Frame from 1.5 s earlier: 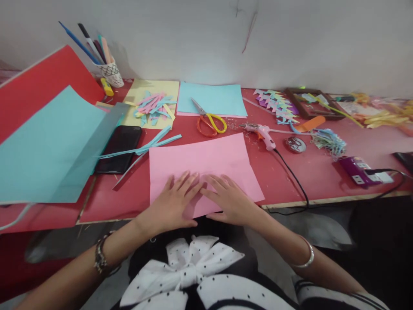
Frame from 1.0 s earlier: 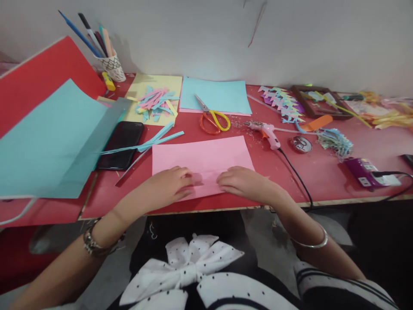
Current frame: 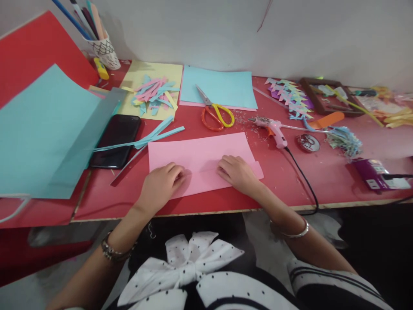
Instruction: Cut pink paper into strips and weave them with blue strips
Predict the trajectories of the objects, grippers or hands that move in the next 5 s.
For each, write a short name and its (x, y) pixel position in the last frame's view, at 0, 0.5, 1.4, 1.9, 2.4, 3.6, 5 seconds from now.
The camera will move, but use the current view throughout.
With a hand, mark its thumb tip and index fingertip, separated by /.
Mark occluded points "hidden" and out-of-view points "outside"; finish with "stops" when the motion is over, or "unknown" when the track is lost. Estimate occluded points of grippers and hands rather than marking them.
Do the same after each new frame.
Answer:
pink paper sheet: (202, 164) (202, 164) (201, 165) (200, 165) (200, 165) (202, 163) (219, 162)
left hand: (183, 176)/(180, 177) (180, 174)/(177, 177) (193, 188)/(201, 176) (218, 207)/(218, 182) (217, 214)/(221, 184) (176, 225)/(186, 190) (191, 188)/(190, 171)
right hand: (216, 169)/(219, 173) (216, 168)/(219, 171) (216, 168)/(218, 171) (231, 168)/(234, 172) (234, 165)/(237, 170) (234, 163)/(237, 169) (213, 173)/(214, 174)

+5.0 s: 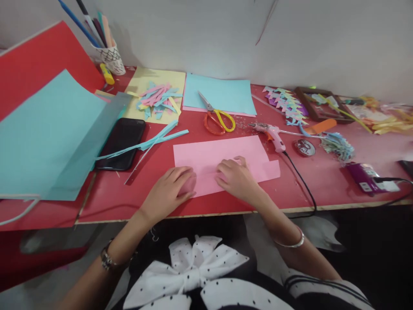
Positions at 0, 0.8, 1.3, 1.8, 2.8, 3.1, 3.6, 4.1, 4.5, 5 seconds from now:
left hand: (196, 190)/(194, 173) (183, 193)/(186, 180) (184, 195)/(195, 188) (198, 219)/(205, 193) (198, 213)/(200, 189) (207, 210)/(200, 191) (212, 210)/(217, 184) (212, 219)/(221, 191) (211, 221)/(220, 191) (188, 224)/(197, 194)
right hand: (216, 175)/(217, 176) (198, 174)/(202, 176) (198, 175)/(201, 176) (198, 175)/(201, 176) (206, 177)/(210, 176) (225, 174)/(227, 176) (235, 171)/(237, 173) (240, 168)/(242, 173) stops

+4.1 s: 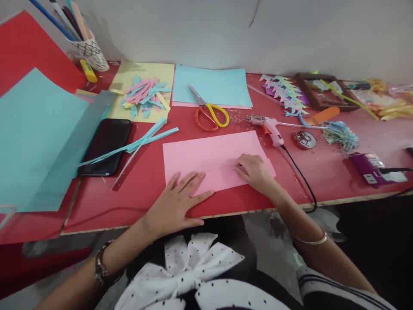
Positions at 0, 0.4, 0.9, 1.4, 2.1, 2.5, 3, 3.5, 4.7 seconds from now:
pink paper sheet: (215, 162) (215, 162) (214, 163) (213, 162) (202, 164) (202, 164) (204, 162) stops
left hand: (205, 222)/(214, 191) (203, 224)/(213, 192) (179, 228)/(189, 197) (180, 212)/(186, 193) (215, 205)/(218, 176) (212, 218)/(221, 187) (209, 220)/(222, 187) (188, 222)/(200, 189) (181, 222)/(194, 190)
right hand: (234, 166)/(237, 170) (235, 164)/(237, 169) (235, 164)/(238, 169) (232, 165)/(233, 170) (235, 169)/(237, 173) (234, 168)/(236, 172) (236, 164)/(236, 169) (236, 164)/(237, 169) (256, 188)/(242, 183)

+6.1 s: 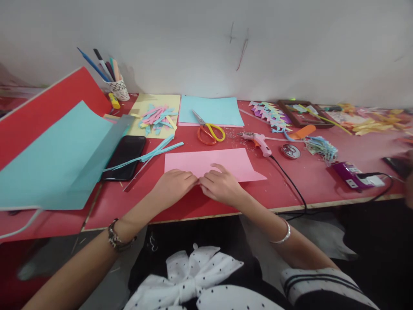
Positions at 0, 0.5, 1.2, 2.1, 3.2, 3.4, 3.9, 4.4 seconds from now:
pink paper sheet: (210, 167) (210, 167) (202, 175) (196, 175) (210, 172) (208, 173) (207, 171) (206, 170)
left hand: (190, 182)/(190, 186) (192, 171)/(188, 176) (180, 174)/(175, 181) (200, 175)/(196, 180) (170, 179)/(173, 176) (195, 192)/(196, 185) (190, 178)/(194, 169) (187, 182)/(193, 170)
right hand: (203, 182)/(204, 185) (201, 171)/(200, 177) (244, 172)/(246, 178) (204, 176)/(210, 181) (223, 185)/(222, 188) (219, 187)/(219, 188) (219, 174)/(221, 171) (203, 187)/(204, 168)

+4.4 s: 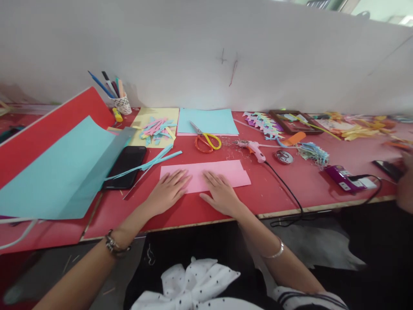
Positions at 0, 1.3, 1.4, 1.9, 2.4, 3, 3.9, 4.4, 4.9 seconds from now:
pink paper sheet: (203, 177) (208, 186) (204, 183) (202, 185) (203, 185) (215, 185) (195, 189) (186, 186) (191, 181)
left hand: (185, 189)/(191, 177) (183, 182)/(183, 183) (181, 181)/(181, 184) (181, 182)/(178, 188) (192, 184)/(193, 187) (161, 184)/(159, 193) (191, 187)/(188, 192) (178, 183)/(170, 192) (179, 187)/(180, 193)
right hand: (200, 194)/(202, 175) (189, 184)/(188, 187) (189, 184)/(187, 187) (225, 184)/(226, 187) (209, 185)/(210, 191) (223, 184)/(228, 186) (217, 184)/(218, 188) (245, 178)/(245, 185) (222, 183)/(218, 175)

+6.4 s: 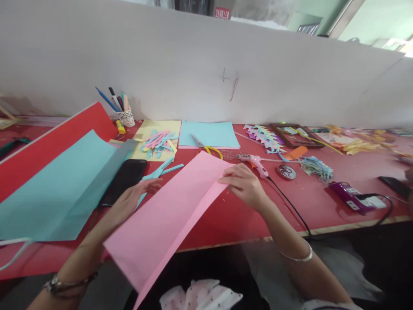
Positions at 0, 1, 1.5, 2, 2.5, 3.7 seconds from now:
pink paper sheet: (173, 217) (189, 191) (194, 191) (195, 191) (197, 188) (196, 186)
right hand: (227, 180)/(218, 184) (216, 195)/(214, 199) (225, 213)/(220, 215) (219, 212)/(218, 216) (209, 207)/(213, 212) (211, 202)/(216, 212)

